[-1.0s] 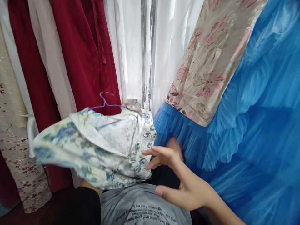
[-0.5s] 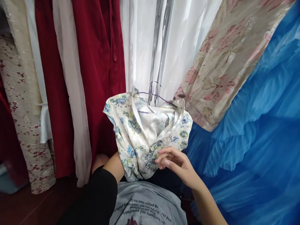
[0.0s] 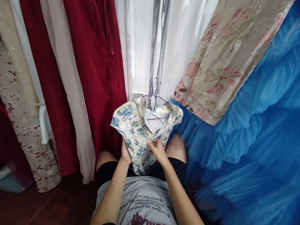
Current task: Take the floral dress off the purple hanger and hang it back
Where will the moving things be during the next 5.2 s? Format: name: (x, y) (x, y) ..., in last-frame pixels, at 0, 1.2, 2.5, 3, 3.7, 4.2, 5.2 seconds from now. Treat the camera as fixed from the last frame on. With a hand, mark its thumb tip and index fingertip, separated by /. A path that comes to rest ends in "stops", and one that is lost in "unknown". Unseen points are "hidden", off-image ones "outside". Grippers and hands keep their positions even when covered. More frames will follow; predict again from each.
white dress with blue flowers: (143, 136) (147, 134) (145, 134) (145, 134) (150, 135) (145, 155) (156, 134)
left hand: (128, 136)/(138, 133) (150, 149)/(150, 150) (149, 99)/(150, 101) (151, 102)/(151, 104) (119, 121)/(119, 122) (149, 129)/(150, 129) (147, 130)/(145, 131)
right hand: (149, 141)/(152, 142) (150, 146)/(152, 151) (150, 118)/(153, 121) (153, 103)/(153, 110) (149, 130)/(150, 134) (149, 138)/(150, 144) (167, 104)/(168, 103)

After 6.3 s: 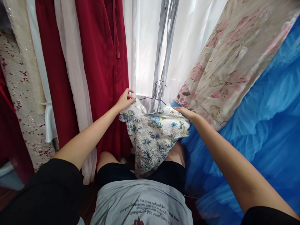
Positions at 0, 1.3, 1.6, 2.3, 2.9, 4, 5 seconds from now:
white dress with blue flowers: (154, 134) (153, 136) (154, 132) (151, 136) (156, 133) (157, 139) (160, 134)
purple wire hanger: (154, 103) (164, 102) (162, 99) (162, 108) stops
right hand: (172, 109)/(174, 111) (194, 114)/(192, 114) (193, 110)/(192, 112) (154, 143)/(153, 150) (159, 150)/(159, 157) (169, 104)/(168, 109) (170, 131)/(169, 133)

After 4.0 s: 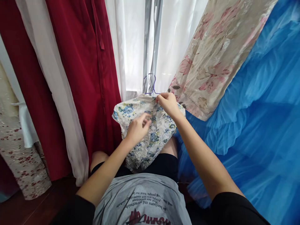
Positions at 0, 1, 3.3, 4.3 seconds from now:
white dress with blue flowers: (149, 134) (152, 129) (140, 133) (149, 129)
right hand: (158, 98)/(158, 104) (162, 125)/(160, 127) (154, 115)/(156, 119) (174, 110)/(184, 116)

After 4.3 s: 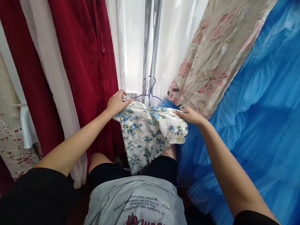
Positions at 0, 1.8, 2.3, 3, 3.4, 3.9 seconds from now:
white dress with blue flowers: (148, 131) hidden hidden (135, 133) (137, 135) (141, 129)
purple wire hanger: (150, 101) hidden hidden (143, 105) stops
right hand: (173, 112)/(183, 118) (165, 196)/(144, 163) (158, 155)/(151, 158) (142, 132)/(143, 137) (146, 138)/(149, 145) (145, 140)/(147, 146)

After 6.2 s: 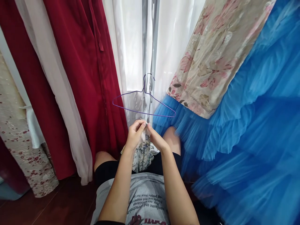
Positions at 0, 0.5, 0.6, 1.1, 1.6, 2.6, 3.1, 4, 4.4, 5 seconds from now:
white dress with blue flowers: (142, 151) (158, 149) (156, 150) (160, 134) (148, 129) (143, 129) (141, 130) (95, 150) (148, 127) (148, 131)
purple wire hanger: (143, 103) (143, 103) (143, 103) (143, 103) (143, 103) (143, 103) (143, 103) (109, 112) (162, 94) (146, 99)
left hand: (147, 123)/(147, 123) (150, 150)/(148, 151) (145, 153)/(139, 153) (145, 133)/(138, 136) (119, 121)/(117, 121) (127, 90)/(124, 97) (132, 93)/(127, 101) (134, 83)/(138, 98) unknown
right hand: (148, 123)/(141, 129) (167, 134)/(170, 135) (173, 133)/(178, 135) (177, 100)/(177, 102) (162, 100)/(163, 101) (171, 104)/(174, 107) (167, 103)/(169, 101) (148, 110)/(148, 112) (183, 105)/(181, 108) (180, 102)/(178, 103)

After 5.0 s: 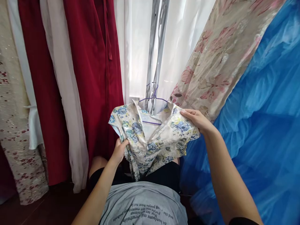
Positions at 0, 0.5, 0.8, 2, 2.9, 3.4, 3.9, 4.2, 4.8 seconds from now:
white dress with blue flowers: (149, 139) (147, 136) (147, 137) (151, 136) (152, 138) (158, 138) (158, 153) (158, 167) (155, 158)
left hand: (130, 140)/(129, 137) (135, 150)/(135, 147) (129, 149)/(125, 145) (149, 124)/(151, 119) (129, 132)/(128, 134) (150, 132)/(151, 131) (148, 135)/(149, 130) (156, 159)/(159, 148) (126, 152)/(125, 148)
right hand: (182, 112)/(180, 113) (147, 142)/(148, 150) (154, 145)/(155, 151) (156, 110)/(155, 115) (164, 134)/(162, 136) (164, 134)/(168, 130) (166, 134)/(156, 146) (159, 176)/(163, 167) (175, 145)/(181, 147)

